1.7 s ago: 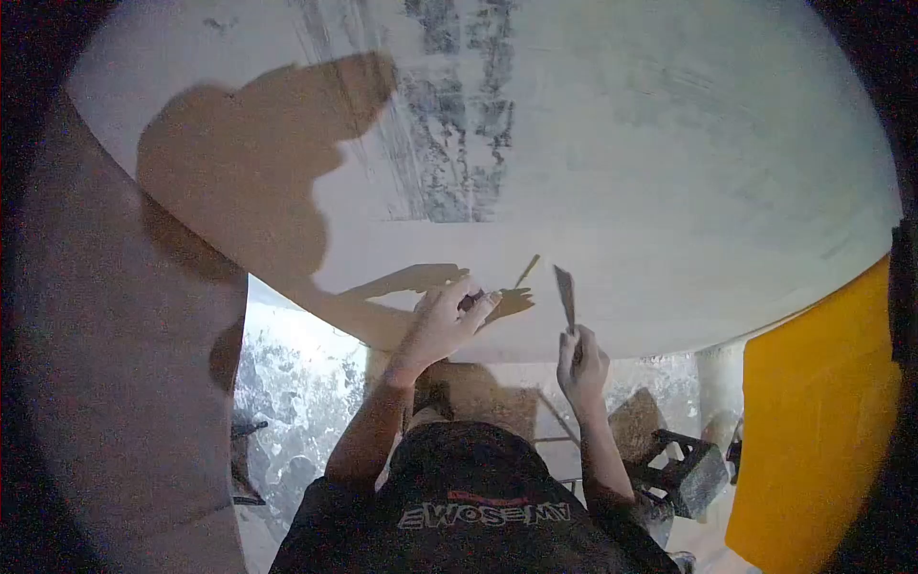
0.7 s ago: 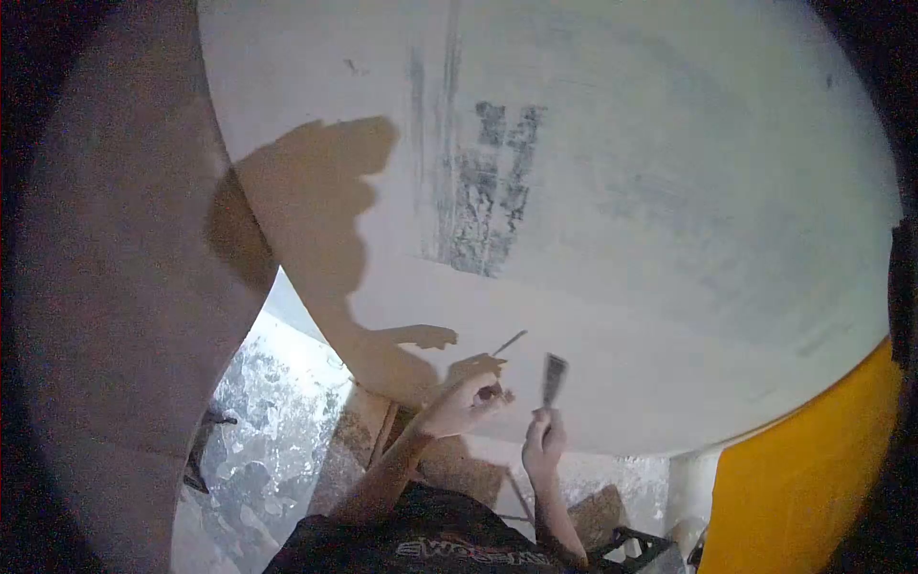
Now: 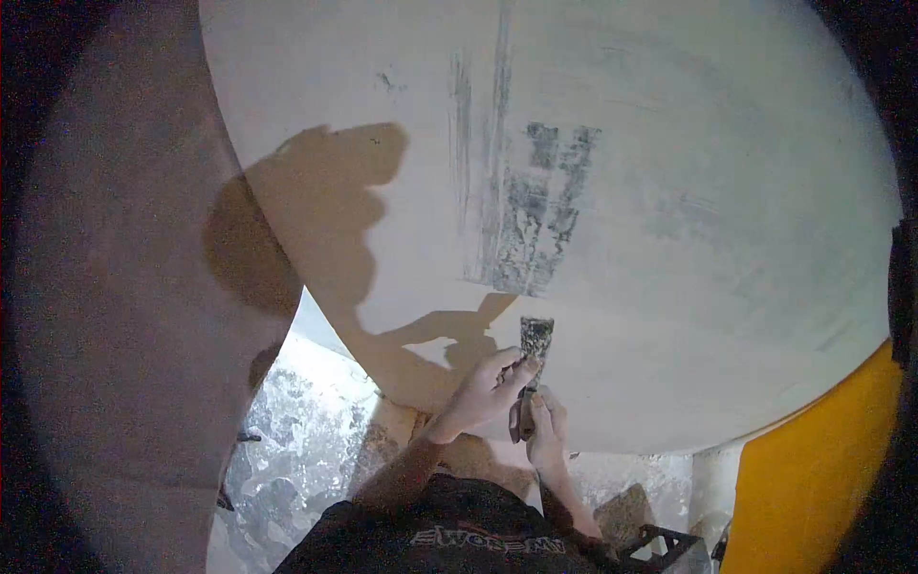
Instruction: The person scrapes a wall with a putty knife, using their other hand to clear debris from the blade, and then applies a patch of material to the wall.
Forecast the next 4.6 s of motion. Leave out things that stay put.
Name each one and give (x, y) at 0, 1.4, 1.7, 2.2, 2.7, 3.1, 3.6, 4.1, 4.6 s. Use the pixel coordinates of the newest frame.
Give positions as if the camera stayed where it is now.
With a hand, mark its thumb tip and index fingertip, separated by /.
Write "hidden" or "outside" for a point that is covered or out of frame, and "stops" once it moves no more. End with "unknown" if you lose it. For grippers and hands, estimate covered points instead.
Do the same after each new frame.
metal putty knife: (532, 370) (544, 323) (548, 315) (552, 323) (545, 307) (538, 301) (539, 294) (535, 311) (538, 295)
left hand: (536, 367)/(532, 372) (531, 296)/(529, 311) (538, 283)/(536, 302) (540, 290)/(540, 306) (533, 277)/(527, 300) (522, 271)/(522, 289) (527, 257)/(524, 281) (526, 275)/(518, 303) (522, 261)/(521, 285)
right hand: (537, 395)/(518, 398) (550, 354)/(554, 344) (556, 348)/(559, 343) (561, 356)/(563, 351) (556, 342)/(561, 340) (545, 331)/(548, 333) (553, 330)/(557, 336) (547, 343)/(551, 351) (547, 329)/(549, 336)

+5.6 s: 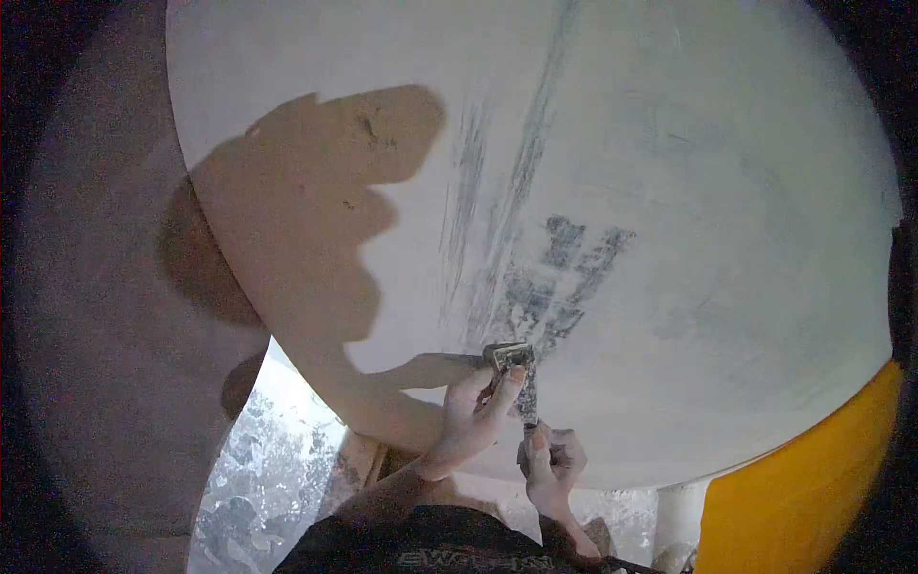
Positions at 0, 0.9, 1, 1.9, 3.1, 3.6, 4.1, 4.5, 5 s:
metal putty knife: (525, 405) (533, 395) (527, 406) (558, 363) (581, 339) (540, 365) (516, 385) (512, 387) (491, 399)
left hand: (521, 375)/(515, 390) (521, 362)/(518, 379) (520, 371)/(513, 392) (546, 317)/(532, 349) (565, 292)/(563, 332) (529, 328)/(536, 349) (510, 347)/(511, 368) (503, 352)/(499, 373) (484, 367)/(481, 388)
right hand: (539, 436)/(539, 442) (545, 433)/(545, 438) (543, 437)/(544, 442) (577, 402)/(575, 414) (602, 383)/(594, 396) (550, 409)/(551, 409) (524, 423)/(526, 423) (523, 425)/(520, 425) (504, 431)/(506, 433)

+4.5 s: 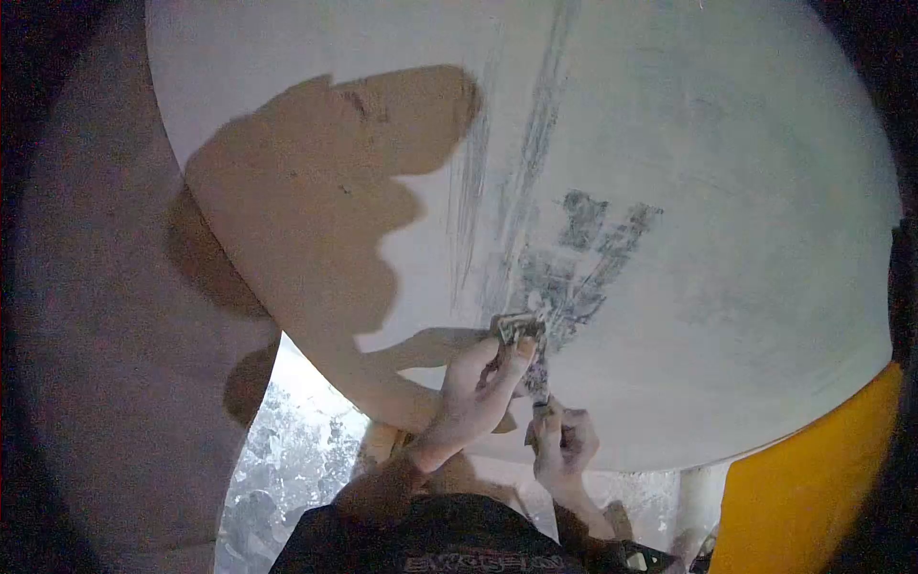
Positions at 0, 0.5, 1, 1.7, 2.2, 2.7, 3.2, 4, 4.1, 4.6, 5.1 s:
metal putty knife: (536, 382) (514, 394) (531, 385) (527, 389) (622, 335) (631, 292) (653, 295) (647, 297) (640, 306) (691, 307) (743, 317)
left hand: (526, 346)/(523, 367) (507, 361)/(503, 382) (524, 351)/(518, 382) (518, 362)/(518, 377) (533, 420)/(527, 403) (528, 428)/(531, 406) (525, 439)/(536, 421) (518, 448)/(527, 432) (526, 452)/(535, 432) (532, 474)/(542, 456) (521, 466)/(538, 447)
right hand: (548, 420)/(545, 420) (529, 427)/(530, 428) (549, 424)/(548, 429) (543, 422)/(546, 432) (645, 383)/(644, 392) (682, 343)/(684, 338) (688, 335)/(699, 347) (694, 342)/(717, 367) (690, 357)/(710, 386) (719, 347)/(737, 374) (779, 371)/(783, 387)

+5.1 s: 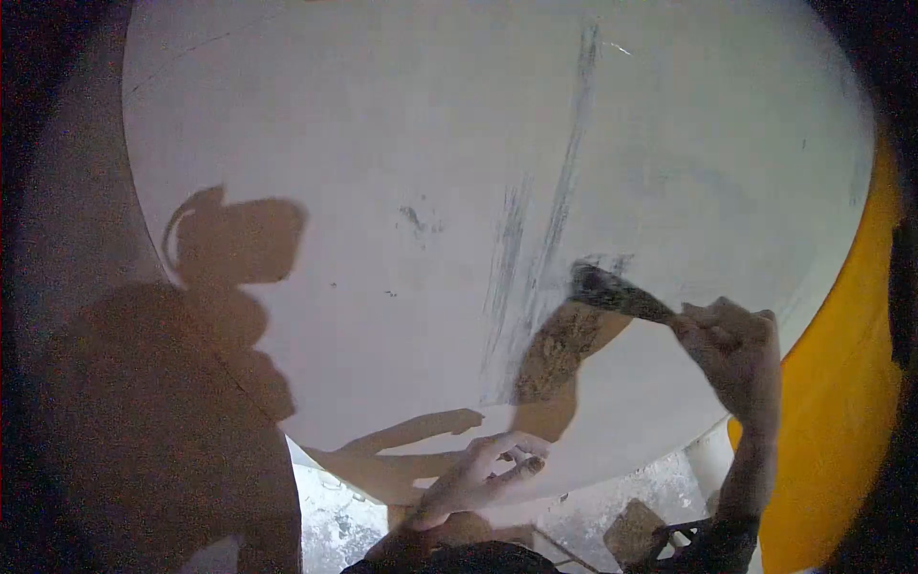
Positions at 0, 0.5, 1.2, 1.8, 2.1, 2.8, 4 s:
metal putty knife: (644, 304) (602, 315) (593, 312) (608, 296) (631, 308) (592, 363) (558, 385)
left hand: (536, 465)/(543, 448) (530, 464)/(539, 448) (530, 465)/(539, 447) (562, 472)/(561, 450) (564, 474)/(559, 455) (530, 486)/(533, 465) (515, 472)/(514, 452)
right hand: (680, 325)/(692, 333) (648, 336)/(659, 342) (639, 335)/(651, 327) (650, 312)/(658, 307) (666, 335)/(677, 320) (588, 394)/(595, 383) (558, 411)/(549, 422)

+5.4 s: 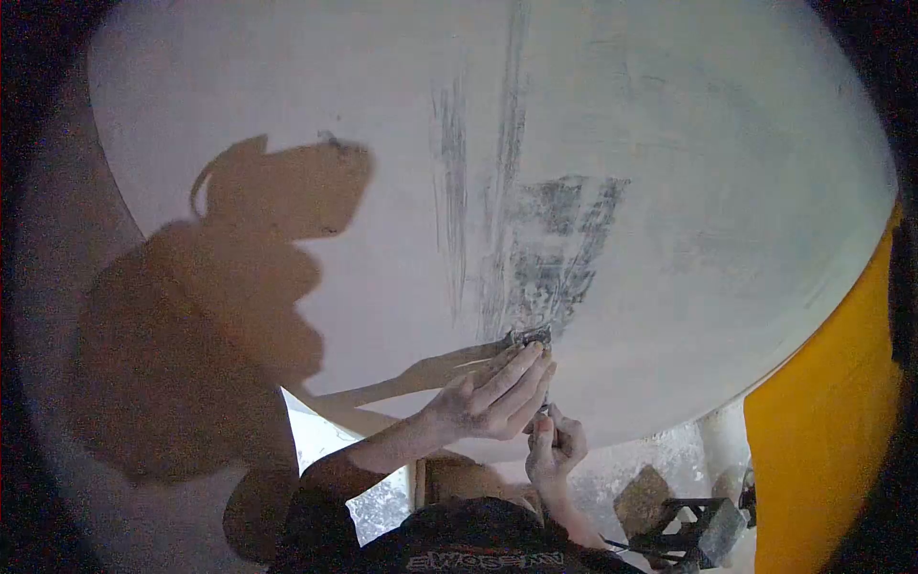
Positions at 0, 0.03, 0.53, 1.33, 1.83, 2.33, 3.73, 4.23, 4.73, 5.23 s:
metal putty knife: (541, 389) (541, 388) (542, 385) (542, 385) (541, 386) (546, 363) (538, 384) (518, 419) (508, 449) (510, 447)
left hand: (527, 393)/(545, 368) (527, 391)/(543, 368) (529, 387)/(544, 362) (528, 386)/(542, 367) (526, 387)/(540, 363) (527, 361)/(541, 346) (516, 413)/(535, 386) (471, 420)/(457, 395) (493, 422)/(484, 403) (487, 431)/(477, 415)
right hand: (545, 421)/(545, 414) (544, 421)/(544, 414) (548, 412)/(551, 415) (556, 415)/(557, 421) (553, 412)/(557, 420) (561, 392)/(564, 397) (549, 410)/(551, 400) (542, 440)/(537, 432) (541, 458)/(545, 456) (536, 462)/(540, 455)

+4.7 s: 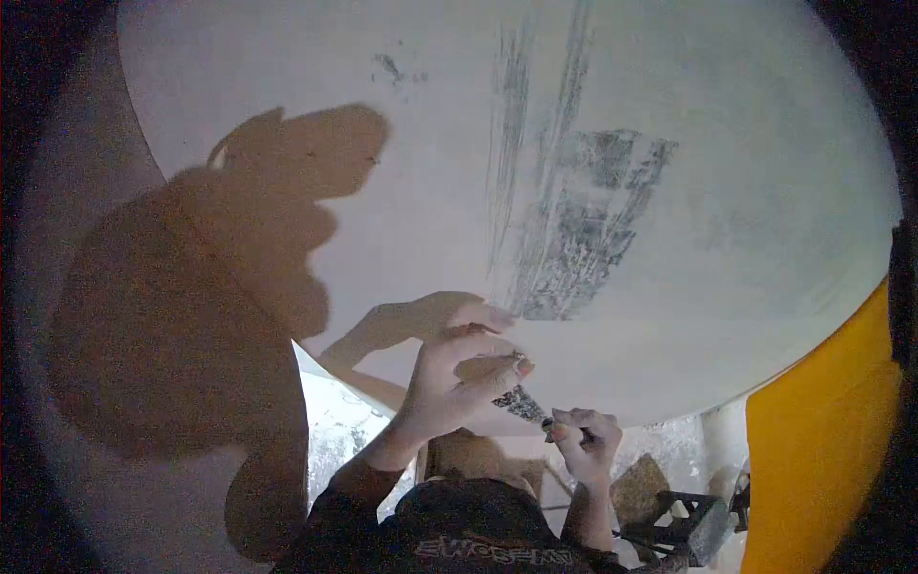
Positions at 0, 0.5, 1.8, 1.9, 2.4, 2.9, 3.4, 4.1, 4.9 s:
metal putty knife: (532, 410) (533, 408) (547, 387) (543, 391) (529, 417) (524, 423) (520, 422) stops
left hand: (523, 378)/(516, 356) (514, 388)/(505, 370) (473, 428)/(506, 352) (482, 432)/(518, 353) (499, 434)/(538, 341) (508, 429)/(532, 388) (502, 420)/(519, 401) (495, 389)/(510, 403) (504, 382)/(527, 390)
right hand: (561, 424)/(566, 423) (556, 428)/(560, 420) (565, 409)/(563, 407) (561, 413)/(560, 409) (556, 438)/(553, 421) (555, 441)/(547, 429) (546, 438)/(545, 440) (544, 433)/(542, 432) (543, 434)/(542, 430)

